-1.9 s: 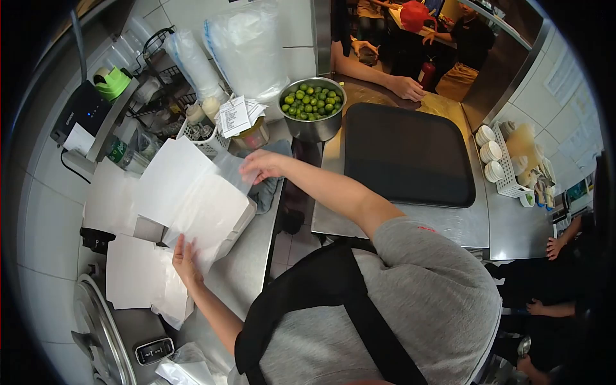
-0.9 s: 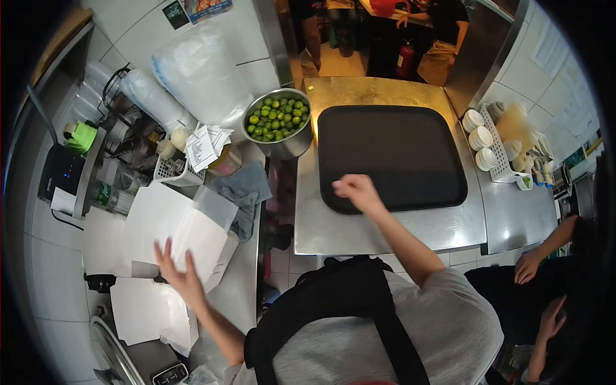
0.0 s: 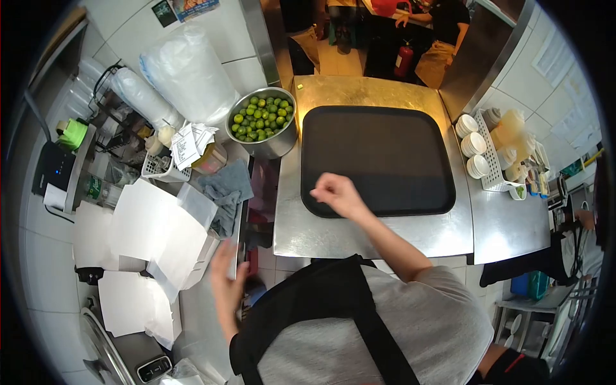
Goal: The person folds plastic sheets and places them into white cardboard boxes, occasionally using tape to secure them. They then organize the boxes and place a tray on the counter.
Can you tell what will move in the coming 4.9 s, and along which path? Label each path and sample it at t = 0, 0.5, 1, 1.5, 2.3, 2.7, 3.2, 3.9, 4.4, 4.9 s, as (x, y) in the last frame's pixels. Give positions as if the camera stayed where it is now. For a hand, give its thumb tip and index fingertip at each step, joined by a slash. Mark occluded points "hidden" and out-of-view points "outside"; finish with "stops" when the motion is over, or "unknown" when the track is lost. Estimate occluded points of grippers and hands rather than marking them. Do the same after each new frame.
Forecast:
left hand: (243, 262)/(236, 243) (155, 288)/(144, 280) (273, 240)/(274, 225) (328, 234)/(330, 225) (324, 232)/(326, 225) (325, 234)/(327, 225) (320, 232)/(324, 226) (375, 246)/(376, 235) (388, 238)/(404, 223) (336, 234)/(339, 229)
right hand: (313, 188)/(320, 191) (217, 184)/(220, 185) (288, 167)/(286, 170) (430, 160)/(402, 147) (357, 217)/(314, 242) (451, 171)/(429, 153) (327, 244)/(317, 251) (323, 259)/(305, 258) (336, 158)/(342, 131) (434, 175)/(437, 161)

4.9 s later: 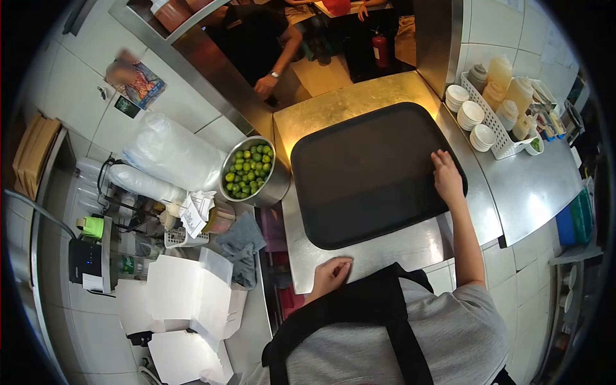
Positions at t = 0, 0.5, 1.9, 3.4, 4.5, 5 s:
small yellow-green scrap: hidden hidden hidden (332, 266) (418, 255) (382, 253)
left hand: (348, 262)/(349, 256) (347, 263)/(348, 255) (346, 260)/(348, 256) (334, 279)/(341, 278) (434, 252)/(438, 247) (396, 248)/(399, 243)
right hand: (436, 167)/(435, 151) (447, 174)/(442, 166) (399, 190)/(396, 185) (345, 284)/(342, 277) (440, 257)/(437, 251) (409, 250)/(404, 249)

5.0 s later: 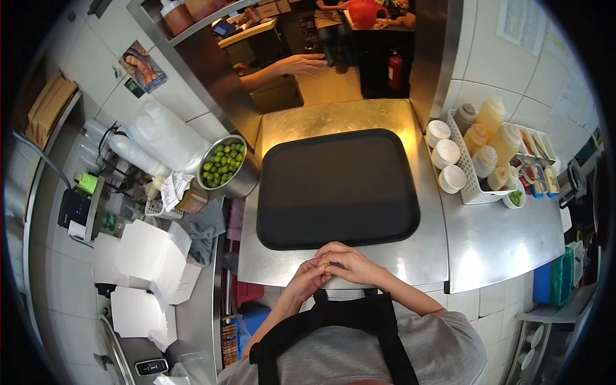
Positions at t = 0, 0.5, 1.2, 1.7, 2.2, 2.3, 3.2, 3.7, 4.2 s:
translucent plastic liner sheet: (170, 264) (170, 264) (170, 264) (170, 264) (170, 264) (170, 264) (170, 264) (174, 270) (161, 273)
small yellow-green scrap: (326, 266) (344, 267) hidden hidden hidden hidden hidden hidden hidden
left hand: (321, 263)/(327, 260) (337, 263)/(345, 261) (370, 340)/(367, 342) (406, 309)/(409, 310) (396, 295)/(400, 293) (381, 294)/(386, 291) (155, 328)/(154, 322) (163, 301)/(156, 293) (149, 281)/(140, 272)
right hand: (326, 268)/(323, 266) (342, 269)/(339, 264) (379, 315)/(383, 309) (560, 309)/(571, 311) (417, 300)/(421, 296) (417, 296)/(422, 291) (194, 280)/(194, 280) (184, 238)/(181, 221) (163, 252)/(158, 247)

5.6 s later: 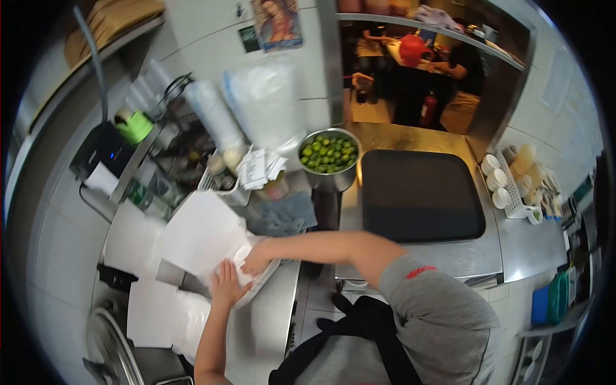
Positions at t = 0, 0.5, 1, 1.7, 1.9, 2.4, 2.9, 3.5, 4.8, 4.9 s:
white cardboard takeout box: (218, 246) (218, 246) (218, 246) (218, 246) (218, 246) (218, 246) (225, 252) (231, 250) (349, 289) (380, 277)
translucent plastic liner sheet: (242, 269) (230, 266) (217, 265) (218, 262) (218, 261) (230, 270) (249, 271) (249, 271) (343, 326) (375, 308)
left hand: (252, 281)/(230, 260) (248, 271)/(241, 252) (222, 270)/(228, 255) (223, 266)/(224, 254) (224, 263)/(224, 251) (242, 252)/(235, 245) (213, 286)/(188, 273) (182, 256)/(172, 245) (277, 278)/(263, 273) (320, 261)/(313, 256)
right hand: (254, 274)/(245, 269) (356, 305)/(344, 298) (481, 256)/(487, 241) (480, 256)/(487, 241) (479, 257)/(485, 242) (480, 257)/(485, 242) (483, 251)/(488, 239) (488, 250)/(494, 240) (457, 266)/(446, 252) (452, 268)/(432, 258)

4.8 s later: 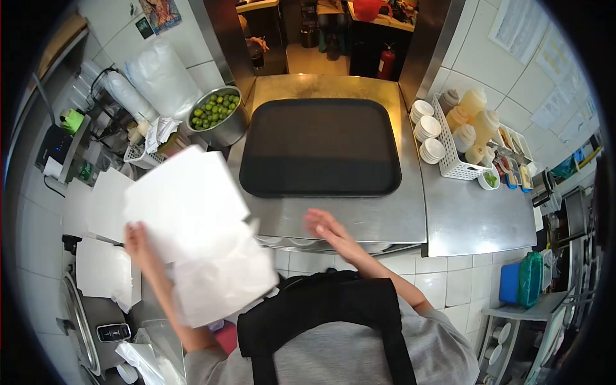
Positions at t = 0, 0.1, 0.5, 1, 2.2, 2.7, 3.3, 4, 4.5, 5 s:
white cardboard takeout box: (200, 237) (226, 228) (226, 224) (208, 205) (103, 271) (103, 268) (112, 275) (106, 270) stops
translucent plastic liner sheet: (221, 277) (248, 262) (246, 262) (229, 236) (118, 278) (119, 273) (131, 277) (125, 271) stops
left hand: (134, 222)/(130, 219) (159, 207)/(158, 204) (160, 214)/(163, 209) (186, 268)/(205, 249) (124, 286)/(122, 283) (126, 276)/(128, 277) (140, 268)/(138, 271) (139, 239)/(129, 229) (160, 301)/(147, 298) (137, 328)/(130, 323)
right hand: (319, 225)/(313, 207) (308, 226)/(295, 213) (289, 244)/(277, 223) (260, 236)/(255, 202) (171, 222)/(164, 209) (171, 212)/(161, 203) (162, 212)/(155, 204) (159, 188)/(164, 186) (156, 185)/(154, 182) (87, 145)/(89, 144)

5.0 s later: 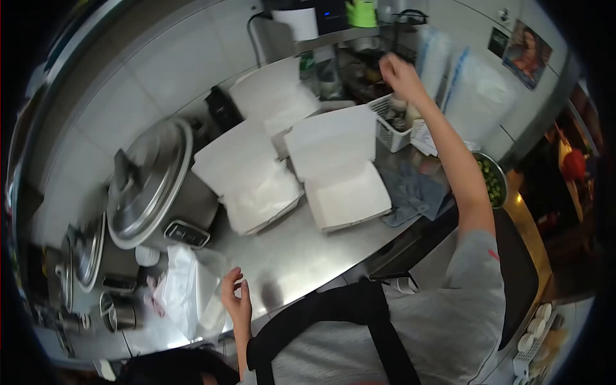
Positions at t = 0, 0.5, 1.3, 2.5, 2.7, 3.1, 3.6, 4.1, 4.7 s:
piece of clear tape: hidden hidden (372, 7) hidden hidden (465, 250) (477, 300) (510, 298) (507, 286)
left hand: (242, 279)/(237, 268) (368, 58)/(376, 38) (364, 37)/(373, 16) (357, 140)/(357, 121) (401, 144)/(396, 128) (472, 239)/(470, 237) (474, 303)/(475, 299) (506, 300)/(506, 297) (506, 285)/(508, 280)
right hand: (384, 64)/(384, 65) outside (374, 6)/(371, 10) (412, 56)/(397, 57) (453, 113)/(427, 112) (481, 263)/(462, 253) (479, 326)/(487, 319) (505, 307)/(508, 304) (512, 297)/(522, 287)

